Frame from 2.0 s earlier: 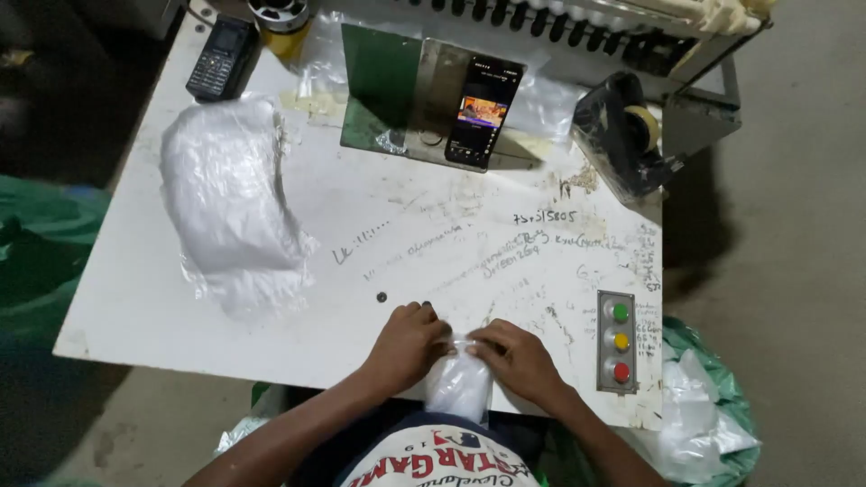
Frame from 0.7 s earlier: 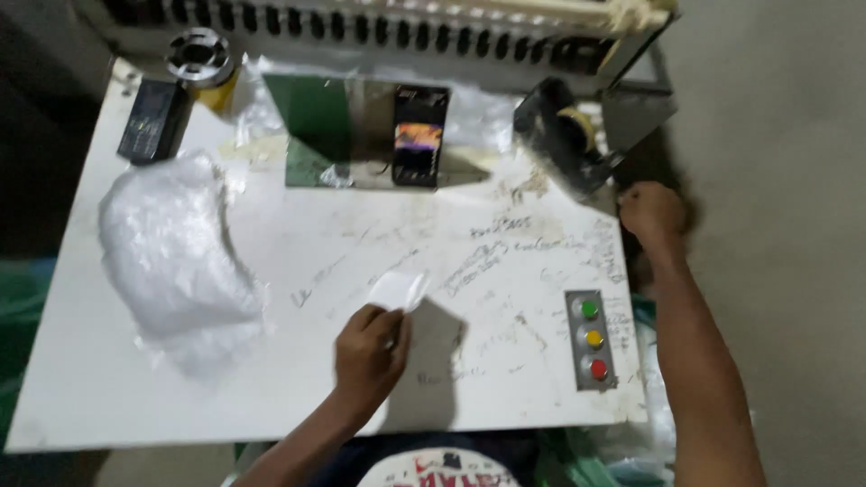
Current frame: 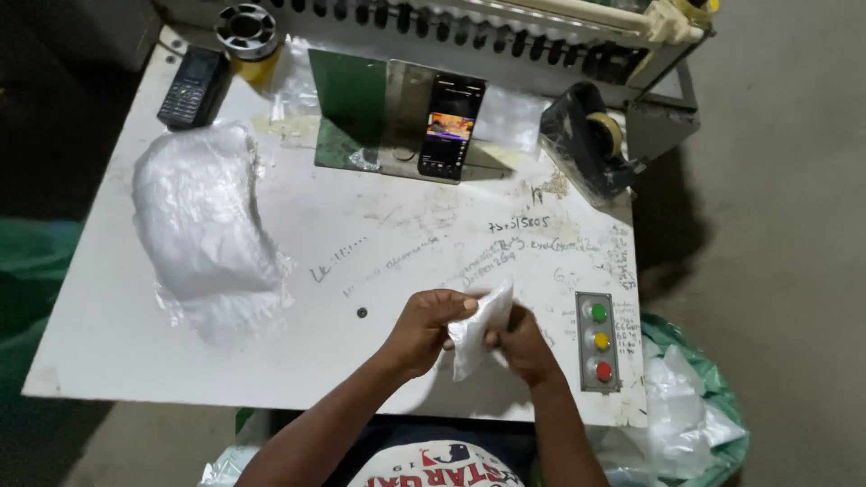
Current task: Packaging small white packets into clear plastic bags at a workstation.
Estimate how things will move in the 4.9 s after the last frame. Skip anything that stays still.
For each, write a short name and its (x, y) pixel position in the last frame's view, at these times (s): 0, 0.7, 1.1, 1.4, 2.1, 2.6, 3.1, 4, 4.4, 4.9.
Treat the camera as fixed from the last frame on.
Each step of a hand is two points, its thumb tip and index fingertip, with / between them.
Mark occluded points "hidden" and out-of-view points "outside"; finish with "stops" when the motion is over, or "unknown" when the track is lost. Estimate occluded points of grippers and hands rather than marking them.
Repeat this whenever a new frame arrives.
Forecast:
small stack of white plastic bags: (294, 81) (294, 81) (294, 81) (294, 81) (294, 81) (294, 81) (305, 68) (326, 222) (432, 328) (426, 314)
small stack of white plastic bags: (511, 119) (511, 119) (511, 119) (511, 119) (511, 119) (511, 119) (507, 117) (517, 204) (520, 216) (520, 216)
black tape dispenser: (591, 143) (591, 143) (591, 143) (591, 143) (587, 124) (580, 120) stops
left hand: (483, 298)/(480, 309) (463, 315)/(459, 304) (462, 322)/(458, 312) (459, 324)/(458, 315) (363, 214)/(362, 207) (234, 57)/(283, 114) (271, 13)/(316, 41) (323, 236)/(317, 215) (403, 286)/(401, 303) (394, 324)/(418, 310)
right hand: (468, 316)/(468, 303) (709, 367)/(699, 359) (488, 242)/(486, 236) (542, 228)/(557, 219) (577, 163)/(630, 154) (548, 137)/(557, 149) (526, 87)/(528, 109) (510, 289)/(512, 219) (429, 321)/(435, 304) (433, 333)/(431, 319)

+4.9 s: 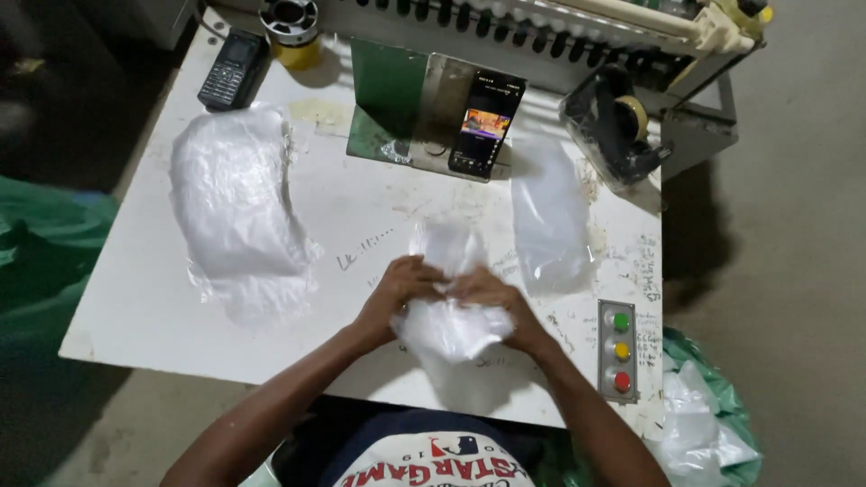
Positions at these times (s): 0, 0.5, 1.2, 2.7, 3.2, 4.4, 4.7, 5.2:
small stack of white plastic bags: (451, 304) (439, 280) (458, 302) (484, 326) (474, 305) (429, 271) (427, 287) (430, 270)
clear plastic bag: hidden hidden hidden (441, 288) (472, 298) (429, 271) (427, 287) (430, 270)
left hand: (421, 311)/(443, 300) (439, 278)/(428, 244) (425, 286)/(416, 256) (439, 296)/(432, 292) (441, 288)/(459, 268) (458, 328)/(469, 316) (418, 304)/(423, 272) (409, 275)/(419, 231)
right hand: (456, 323)/(456, 310) (435, 319)/(430, 270) (464, 304)/(479, 299) (472, 320)/(483, 294) (470, 317)/(468, 299) (463, 277)/(449, 278) (500, 255)/(493, 251) (397, 244)/(410, 205)

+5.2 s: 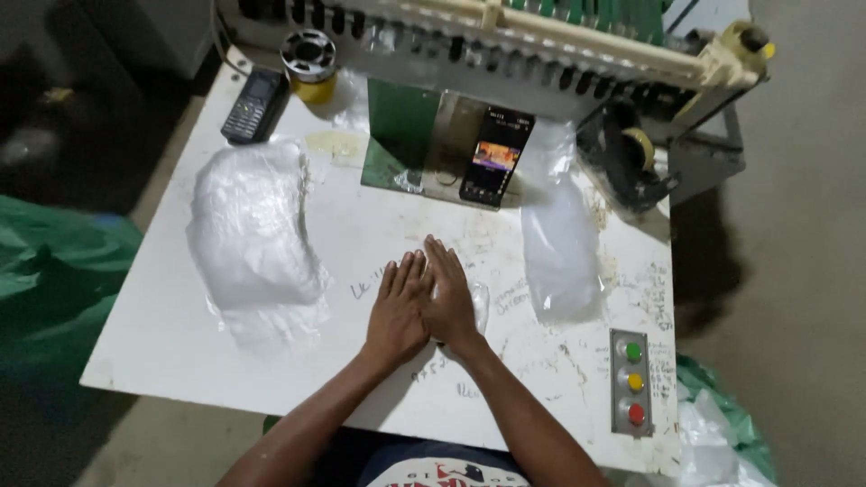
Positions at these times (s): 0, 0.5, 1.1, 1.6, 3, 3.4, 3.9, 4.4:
small stack of white plastic bags: (444, 306) (488, 351) (456, 400) (451, 401) (456, 296) (405, 248) stops
small stack of white plastic bags: (562, 253) (562, 253) (562, 253) (562, 253) (562, 253) (555, 239) (546, 257) (556, 290)
clear plastic bag: (444, 306) (488, 351) (456, 400) (451, 401) (456, 296) (405, 248) stops
left hand: (422, 310)/(433, 267) (468, 312)/(477, 318) (453, 364)/(455, 345) (456, 373)/(452, 353) (464, 318)/(462, 313) (400, 228)/(380, 225) (447, 290)/(424, 254) (530, 327)/(526, 305)
right hand: (412, 281)/(424, 242) (481, 368)/(486, 372) (485, 360)/(480, 346) (475, 378)/(480, 388) (473, 299)/(481, 316) (550, 246)/(553, 242) (544, 253)/(560, 236) (549, 325)/(557, 317)

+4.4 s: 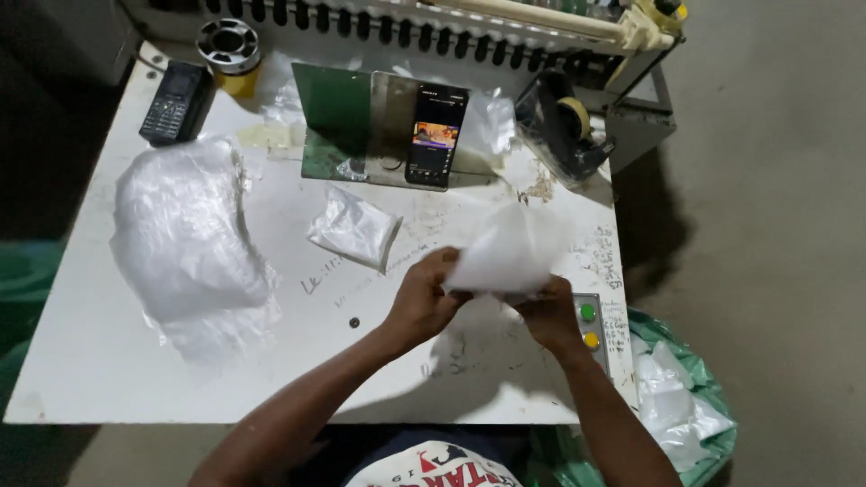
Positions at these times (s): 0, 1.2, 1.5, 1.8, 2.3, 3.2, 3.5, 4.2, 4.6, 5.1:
small stack of white plastic bags: (506, 253) (462, 299) (453, 311) (473, 301) (622, 302) (482, 329) (496, 317) (487, 263) (455, 278) (438, 289)
clear plastic bag: hidden hidden hidden hidden (473, 303) (460, 313) (485, 317) (484, 263) (453, 279) (438, 290)
left hand: (484, 291)/(479, 271) (445, 285)/(442, 288) (394, 299)/(387, 270) (221, 284)/(211, 294) (447, 279)/(455, 295) (451, 313)/(455, 307) (464, 306)/(480, 287) (503, 317)/(506, 315) (476, 342)/(483, 330) (442, 296)/(441, 265)
right hand: (506, 289)/(513, 280) (463, 321)/(483, 289) (456, 316)/(453, 308) (476, 310)/(492, 278) (617, 302)/(640, 311) (518, 318)/(517, 317) (492, 339)/(495, 318) (502, 287)/(502, 289) (494, 298)/(470, 313) (444, 255)/(450, 220)

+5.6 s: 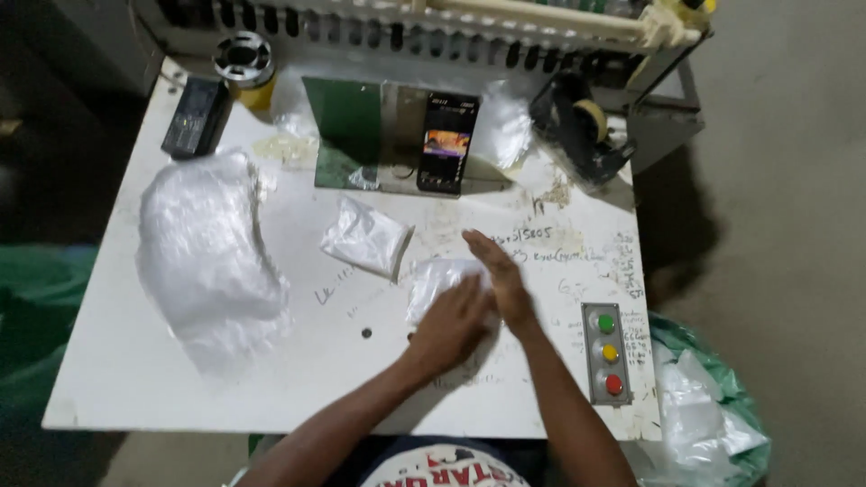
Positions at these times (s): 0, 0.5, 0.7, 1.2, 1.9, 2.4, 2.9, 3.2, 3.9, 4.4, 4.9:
small stack of white plastic bags: (367, 238) (367, 238) (367, 238) (367, 238) (367, 238) (367, 238) (367, 238) (367, 238) (363, 250) (706, 387) hidden
small stack of white plastic bags: (444, 288) (467, 355) (458, 368) (440, 397) (418, 316) (414, 302) (421, 310) (436, 308) (382, 284) (705, 397) hidden
clear plastic bag: (367, 238) (367, 238) (367, 238) (367, 238) (367, 238) (367, 238) (367, 238) (367, 238) (363, 250) (706, 387) hidden
clear plastic bag: (444, 288) (467, 355) (458, 368) (440, 397) (418, 316) (414, 302) (421, 310) (436, 308) (382, 284) (705, 397) hidden
left hand: (489, 328)/(493, 291) (434, 316)/(440, 316) (448, 335)/(444, 314) (440, 362)/(430, 362) (412, 331)/(410, 329) (424, 327)/(423, 318) (447, 340)/(449, 339) (443, 320)/(443, 321) (362, 256)/(346, 239) (439, 308)/(429, 293) (434, 308)/(428, 295)
right hand: (490, 256)/(473, 230) (470, 369)/(478, 340) (477, 346)/(482, 316) (452, 369)/(460, 364) (634, 146)/(623, 147) (630, 155)/(632, 166) (527, 259)/(526, 270) (448, 306)/(460, 326) (378, 284)/(384, 241) (682, 396)/(685, 375) (651, 307)/(666, 297)

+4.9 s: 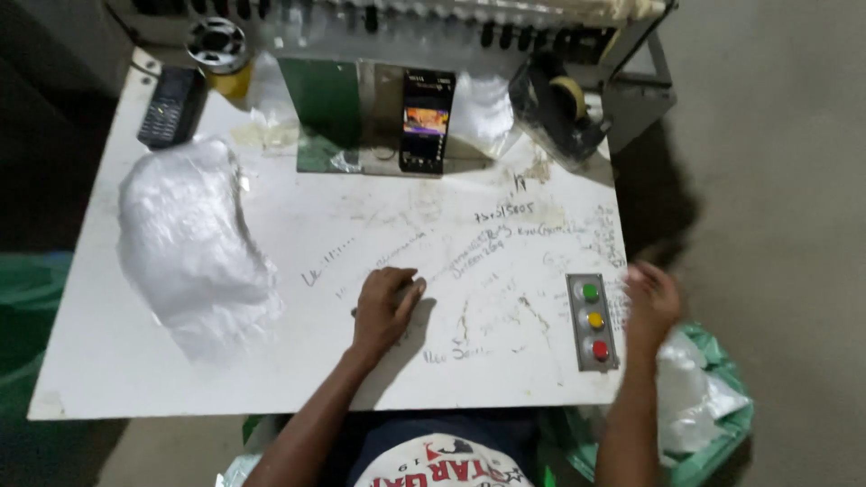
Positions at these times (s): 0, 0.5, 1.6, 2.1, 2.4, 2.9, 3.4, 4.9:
small stack of white plastic bags: (272, 89) (272, 89) (272, 89) (272, 89) (275, 76) (289, 62) (249, 176) (390, 359)
small stack of white plastic bags: (483, 114) (483, 114) (483, 114) (483, 114) (481, 105) (486, 118) (502, 186) (496, 224)
left hand: (421, 284)/(415, 272) (418, 284)/(413, 272) (250, 132)/(266, 150) (223, 41)/(266, 112) (237, 11)/(262, 79) (284, 80)/(271, 85) (253, 190)/(238, 185) (370, 352)/(369, 346)
right hand: (633, 276)/(647, 266) (476, 200)/(473, 199) (533, 189)/(544, 183) (522, 125)/(540, 137) (494, 68)/(508, 103) (478, 124)/(484, 112) (531, 212)/(530, 198) (469, 179)/(460, 174)

